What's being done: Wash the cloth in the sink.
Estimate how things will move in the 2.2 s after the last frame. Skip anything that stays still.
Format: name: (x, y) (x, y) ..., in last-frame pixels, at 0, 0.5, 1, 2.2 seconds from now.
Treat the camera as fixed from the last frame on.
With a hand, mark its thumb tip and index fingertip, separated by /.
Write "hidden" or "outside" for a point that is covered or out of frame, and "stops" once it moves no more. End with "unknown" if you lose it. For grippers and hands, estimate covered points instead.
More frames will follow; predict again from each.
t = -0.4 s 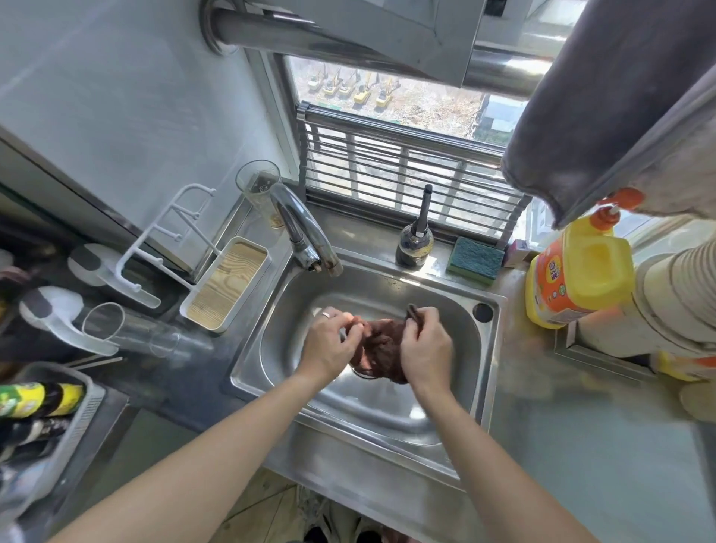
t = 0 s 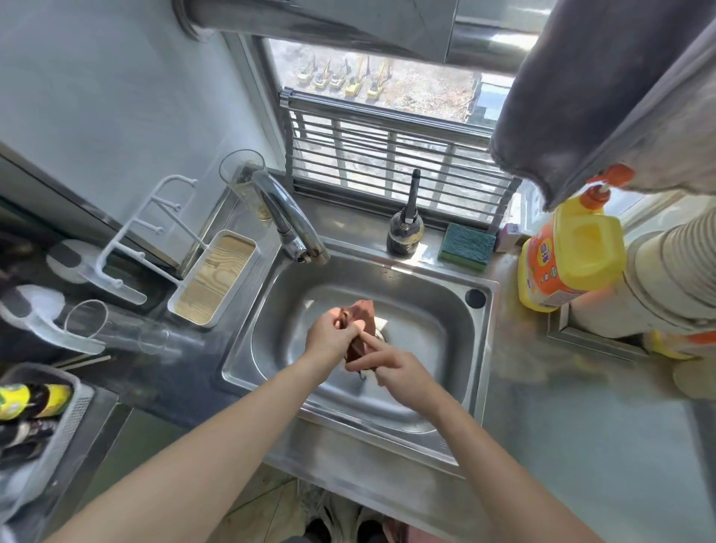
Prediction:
dark brown cloth: (359, 328) (387, 352) (429, 348) (548, 361)
left hand: (365, 325)/(357, 325) (375, 350)/(373, 336) (421, 334)/(417, 323) (524, 396)/(541, 360)
right hand: (382, 374)/(347, 370) (415, 340)/(419, 341) (459, 357)/(439, 354) (545, 395)/(549, 365)

